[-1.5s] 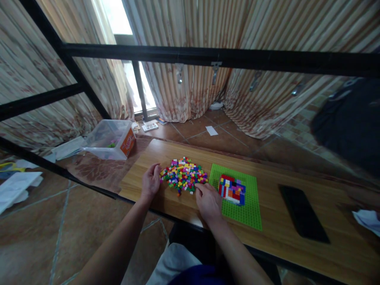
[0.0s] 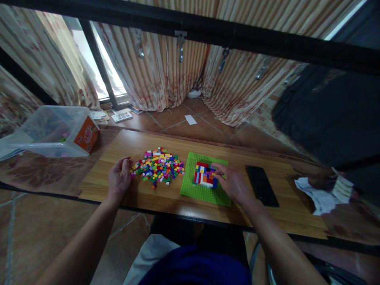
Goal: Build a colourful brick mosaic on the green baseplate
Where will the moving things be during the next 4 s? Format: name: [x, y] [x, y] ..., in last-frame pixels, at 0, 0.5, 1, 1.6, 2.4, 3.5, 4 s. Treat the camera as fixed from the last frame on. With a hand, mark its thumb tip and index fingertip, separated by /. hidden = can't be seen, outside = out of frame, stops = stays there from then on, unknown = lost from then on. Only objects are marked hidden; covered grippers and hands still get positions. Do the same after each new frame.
white toy brick: hidden hidden hidden hidden hidden [153, 163] [163, 177]
left hand: [127, 160]/[132, 158] [128, 160]/[131, 158] [127, 161]/[131, 158] [127, 162]/[131, 159] [138, 165]/[139, 157] stops
right hand: [215, 174]/[210, 166] [218, 173]/[220, 168] [212, 169]/[214, 165] [212, 170]/[216, 162] [148, 158]/[148, 151] [151, 165]/[152, 163] [164, 172]/[165, 168]

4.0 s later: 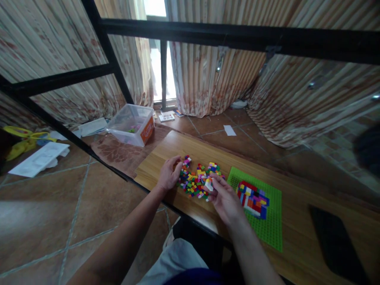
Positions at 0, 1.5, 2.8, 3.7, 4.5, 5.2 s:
white toy brick: [209, 184] [198, 178] [204, 178] [202, 179] [200, 179] [207, 178]
right hand: [212, 180]/[212, 176] [197, 170]/[195, 167] [201, 176]/[203, 171] [201, 178]/[202, 177] [200, 173]/[202, 170] [208, 174]/[207, 171]

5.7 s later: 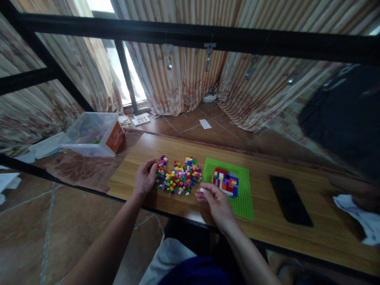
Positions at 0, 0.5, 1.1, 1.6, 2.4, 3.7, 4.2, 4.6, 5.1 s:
white toy brick: [202, 190] [242, 194] [233, 184] [228, 185] [226, 186] [229, 186] [224, 184] stops
right hand: [204, 188]/[202, 186] [244, 195]/[244, 195] [238, 187]/[235, 187] [230, 188]/[226, 184] [223, 189]/[226, 181] [232, 184]/[232, 179] [224, 183]/[226, 187] [228, 183]/[227, 188] [228, 182]/[228, 189]

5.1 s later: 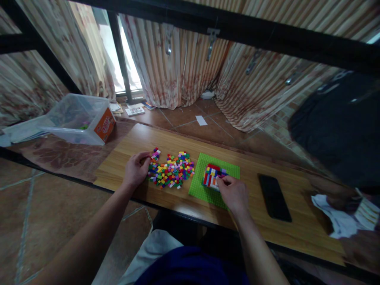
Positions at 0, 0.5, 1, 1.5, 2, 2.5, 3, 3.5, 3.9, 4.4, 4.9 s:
blue toy brick: hidden hidden hidden hidden hidden hidden hidden hidden [165, 170] [200, 180] [226, 182]
left hand: [150, 159]/[151, 156] [150, 159]/[151, 156] [150, 159]/[151, 156] [150, 159]/[151, 156] [148, 158]/[152, 156] [141, 155]/[148, 153] [138, 154]/[144, 151] [137, 155]/[144, 151] [138, 153]/[144, 150] [141, 153]/[146, 151] [144, 154]/[147, 152]
right hand: [219, 178]/[218, 184] [217, 178]/[217, 183] [218, 178]/[217, 182] [218, 177]/[217, 183] [186, 193]/[183, 194] [164, 187]/[160, 189] [157, 176]/[155, 174] [153, 172]/[151, 171] [165, 171]/[164, 170] [204, 181]/[202, 176] [227, 181]/[226, 179]

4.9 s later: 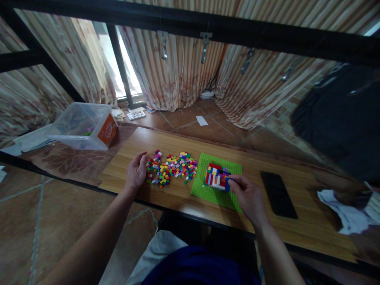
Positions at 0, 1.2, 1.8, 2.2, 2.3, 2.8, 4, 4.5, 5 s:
right hand: [229, 180]/[227, 178] [216, 173]/[221, 176] [231, 177]/[228, 181] [188, 196]/[185, 196] [180, 194]/[176, 194] [173, 180]/[169, 178] [172, 178]/[171, 179] [175, 176]/[176, 181] [170, 175]/[169, 179]

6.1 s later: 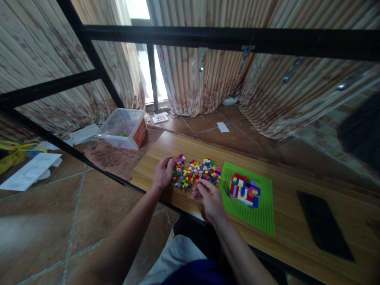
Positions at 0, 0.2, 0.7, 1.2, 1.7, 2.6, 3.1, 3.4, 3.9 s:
pink toy brick: hidden hidden hidden hidden [182, 162] [206, 183] [203, 200] [203, 188] [202, 188]
right hand: [198, 183]/[196, 182] [197, 183]/[196, 181] [193, 180]/[193, 176] [191, 171]/[189, 169] [181, 163]/[181, 165] [210, 182]/[209, 182] [201, 192]/[201, 191] [201, 190]/[200, 184] [200, 186]/[199, 182]

